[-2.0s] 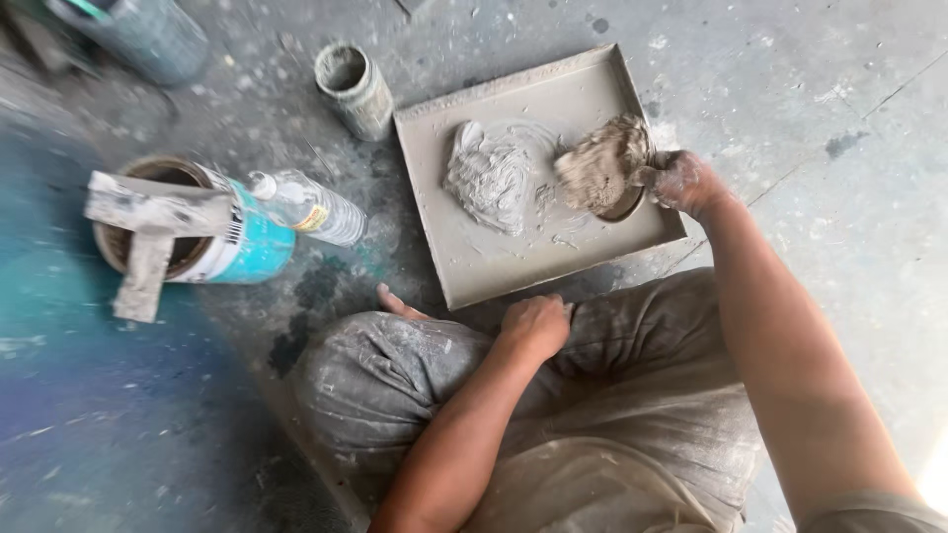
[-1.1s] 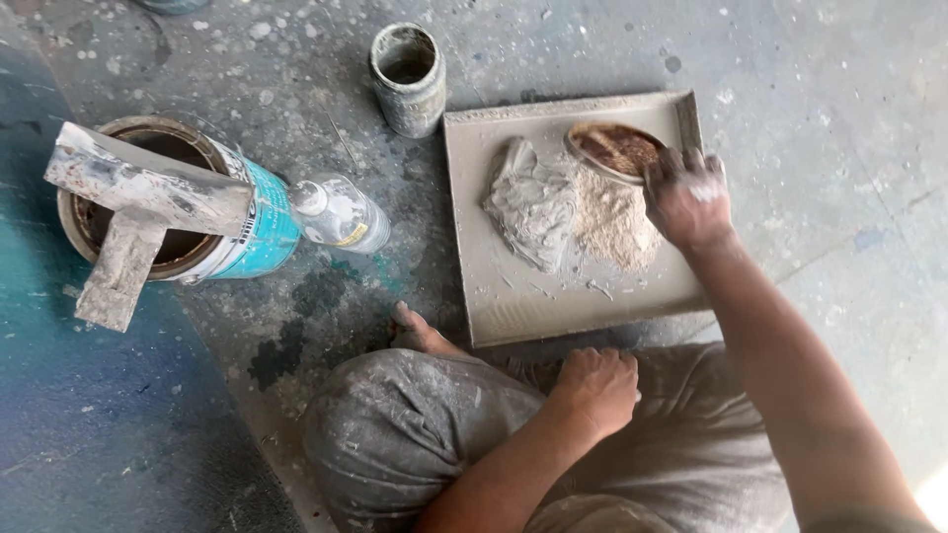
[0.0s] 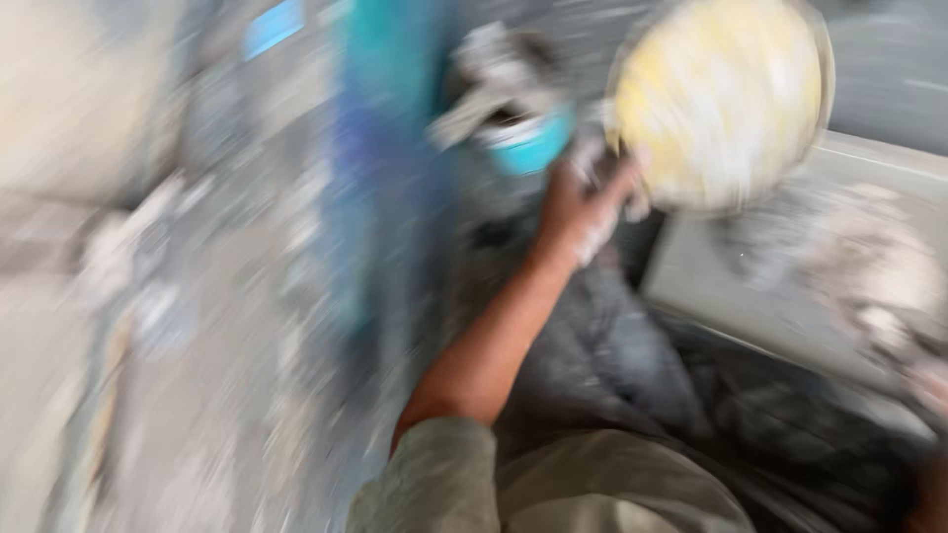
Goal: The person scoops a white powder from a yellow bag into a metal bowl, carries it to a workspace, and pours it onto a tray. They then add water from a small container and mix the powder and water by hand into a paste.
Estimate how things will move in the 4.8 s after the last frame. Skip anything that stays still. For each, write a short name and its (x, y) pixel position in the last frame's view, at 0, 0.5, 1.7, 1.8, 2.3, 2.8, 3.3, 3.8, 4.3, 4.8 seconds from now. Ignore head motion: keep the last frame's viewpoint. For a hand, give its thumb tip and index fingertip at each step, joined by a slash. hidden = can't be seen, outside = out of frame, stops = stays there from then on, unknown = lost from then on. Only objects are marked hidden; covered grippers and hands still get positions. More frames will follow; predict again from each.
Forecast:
shallow round metal bowl: (720, 101) (222, 89) (222, 89) (222, 89) (222, 89) (222, 89) hidden hidden hidden hidden
small paste-stained water jar: (702, 82) (702, 82) (702, 82) (702, 82) (702, 82) (702, 82) (682, 63) (825, 209) (807, 258) (784, 263)
left hand: (648, 150)/(640, 156) (567, 226)/(549, 175) (745, 256)/(753, 224) (744, 232)/(752, 193) (491, 113)/(469, 69) (711, 167)/(748, 112) (704, 77)/(699, 54) (877, 212)/(832, 190) (854, 278)/(841, 249) (845, 273)/(840, 248)
right hand: (874, 326)/(867, 326) (874, 354)/(890, 350) (826, 291)/(831, 278) (837, 299)/(838, 278) (848, 291)/(841, 275) (830, 268)/(835, 250) (946, 289)/(929, 265) (837, 296)/(837, 270) (934, 285)/(920, 267) (886, 296)/(880, 280)

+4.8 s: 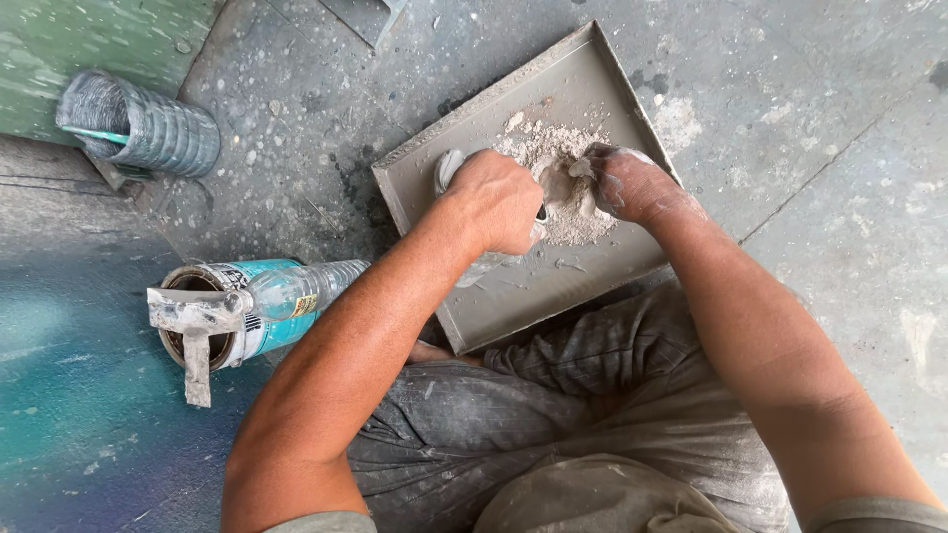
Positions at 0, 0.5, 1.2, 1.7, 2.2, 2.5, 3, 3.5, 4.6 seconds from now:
small paste-stained water jar: (504, 237) (500, 244) (353, 134) (316, 175) (309, 171) stops
left hand: (519, 234)/(502, 218) (514, 232)/(496, 217) (336, 167)/(314, 175) (304, 178)/(292, 187) (399, 279)/(379, 253) (405, 283)/(390, 257) (422, 297)/(408, 266) (431, 305)/(418, 274) (432, 306)/(415, 277)
right hand: (595, 179)/(584, 169) (594, 186)/(587, 177) (554, 188)/(527, 172) (539, 232)/(502, 212) (580, 211)/(583, 193) (536, 213)/(538, 190) (548, 223)/(537, 191) (530, 147)/(535, 151) (534, 237)/(517, 218)

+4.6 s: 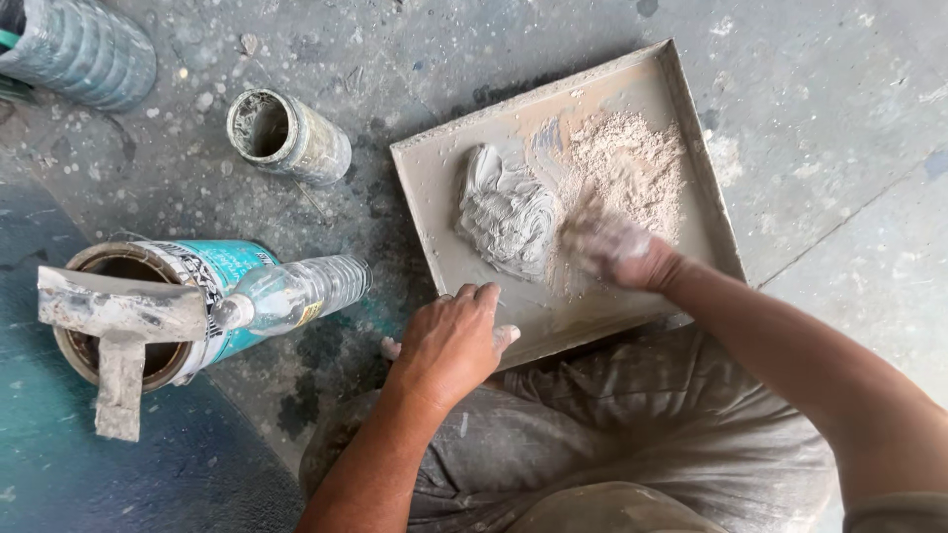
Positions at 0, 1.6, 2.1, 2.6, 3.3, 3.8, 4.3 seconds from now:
left hand: (512, 332)/(487, 295) outside/(671, 509) unknown
right hand: (581, 255)/(561, 232) (534, 140)/(513, 109) unknown

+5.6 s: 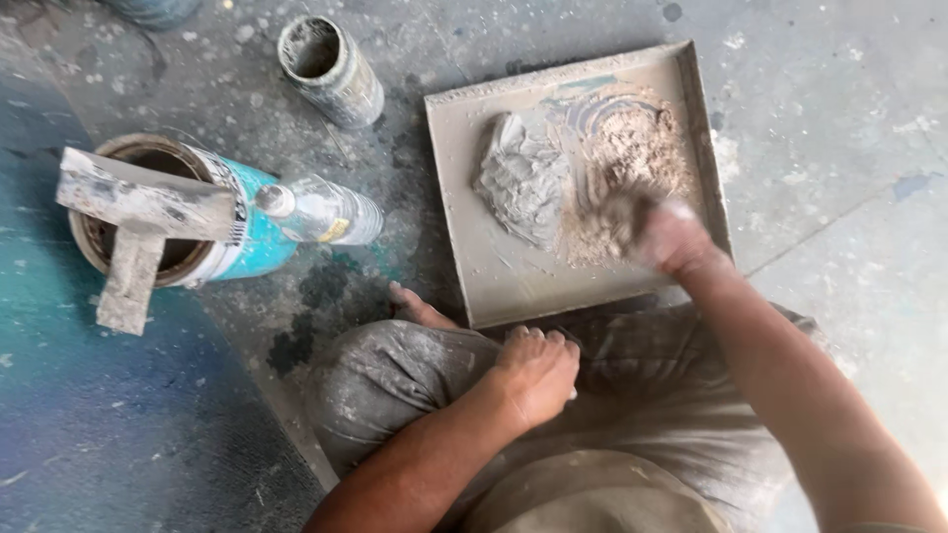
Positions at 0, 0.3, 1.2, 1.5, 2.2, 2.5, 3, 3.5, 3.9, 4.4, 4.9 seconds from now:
left hand: (571, 390)/(559, 358) (563, 390)/(555, 360) (561, 390)/(548, 356) (571, 404)/(559, 369) (563, 404)/(559, 378) (558, 405)/(548, 374) (573, 415)/(564, 373) (578, 419)/(569, 376) (557, 384)/(548, 355) (570, 396)/(559, 366) (573, 381)/(560, 351)
right hand: (623, 216)/(605, 199) (611, 251)/(596, 236) (636, 125)/(649, 110) (637, 163)/(639, 167) (641, 78)/(671, 70) (633, 94)/(642, 68) (619, 128)/(617, 109) (617, 166)/(596, 146) (561, 113)/(560, 103) (627, 235)/(667, 193) (601, 139)/(601, 121)

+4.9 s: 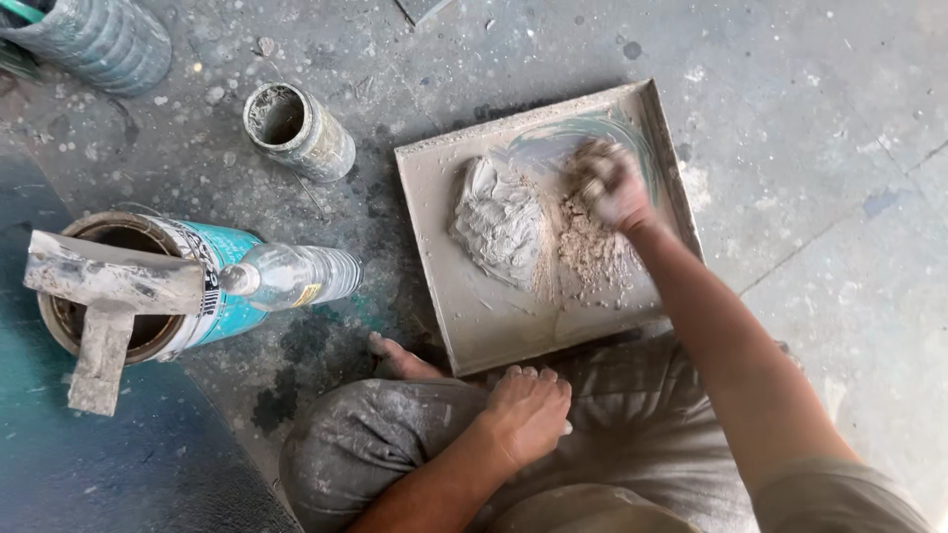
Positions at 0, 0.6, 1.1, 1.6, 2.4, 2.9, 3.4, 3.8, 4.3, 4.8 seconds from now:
small paste-stained water jar: (299, 132) (299, 132) (299, 132) (298, 130) (518, 221) (571, 248) (371, 99) (195, 122) (202, 158) (192, 162)
left hand: (565, 430)/(550, 399) (566, 387)/(555, 360) (449, 225)/(410, 187) (336, 151)/(276, 117) (533, 220)/(491, 218) (578, 261)/(568, 249) (359, 137)/(322, 120) (201, 147)/(173, 146) (216, 176)/(189, 165) (324, 230)/(275, 171)
right hand: (577, 184)/(576, 165) (562, 229)/(558, 189) (612, 177)/(609, 164) (559, 156)/(551, 137) (626, 164)/(621, 172) (590, 192)/(569, 193) (614, 148)/(589, 159) (588, 220)/(547, 215) (589, 235)/(600, 211) (560, 219)/(556, 213)

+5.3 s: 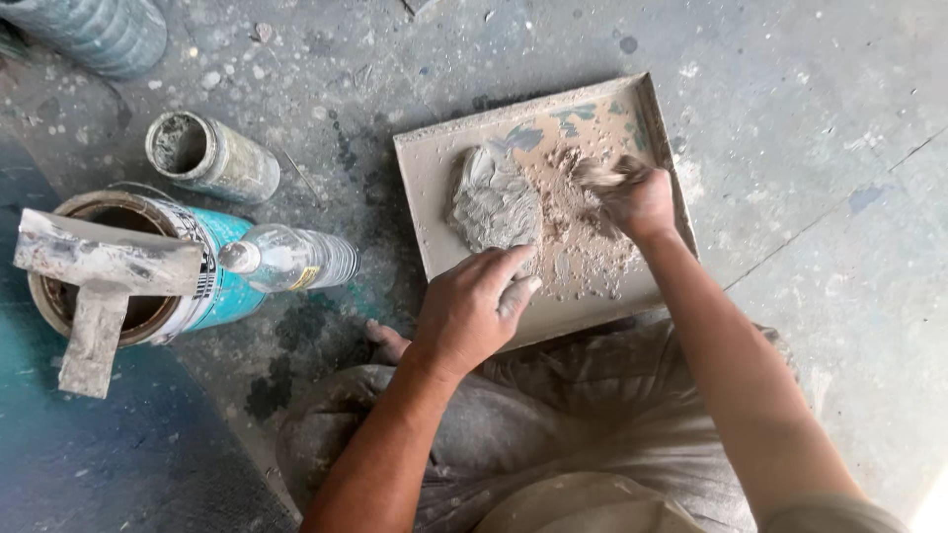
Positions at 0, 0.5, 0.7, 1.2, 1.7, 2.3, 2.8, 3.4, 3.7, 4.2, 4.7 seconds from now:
left hand: (529, 285)/(526, 250) (513, 264)/(508, 236) (506, 268)/(497, 240) (507, 260)/(497, 234) (507, 265)/(499, 239) (474, 238)/(461, 214) (466, 227)/(456, 205) (478, 228)/(469, 206) (488, 231)/(479, 209) (491, 235)/(480, 213) (466, 219)/(453, 198)
right hand: (612, 189)/(602, 183) (541, 214)/(539, 206) (570, 234)/(566, 239) (553, 160)/(549, 138) (572, 244)/(584, 229) (598, 234)/(580, 217) (543, 255)/(526, 228) (540, 209)/(536, 192) (533, 143)/(541, 132) (534, 212)/(542, 206) (546, 268)/(515, 239)

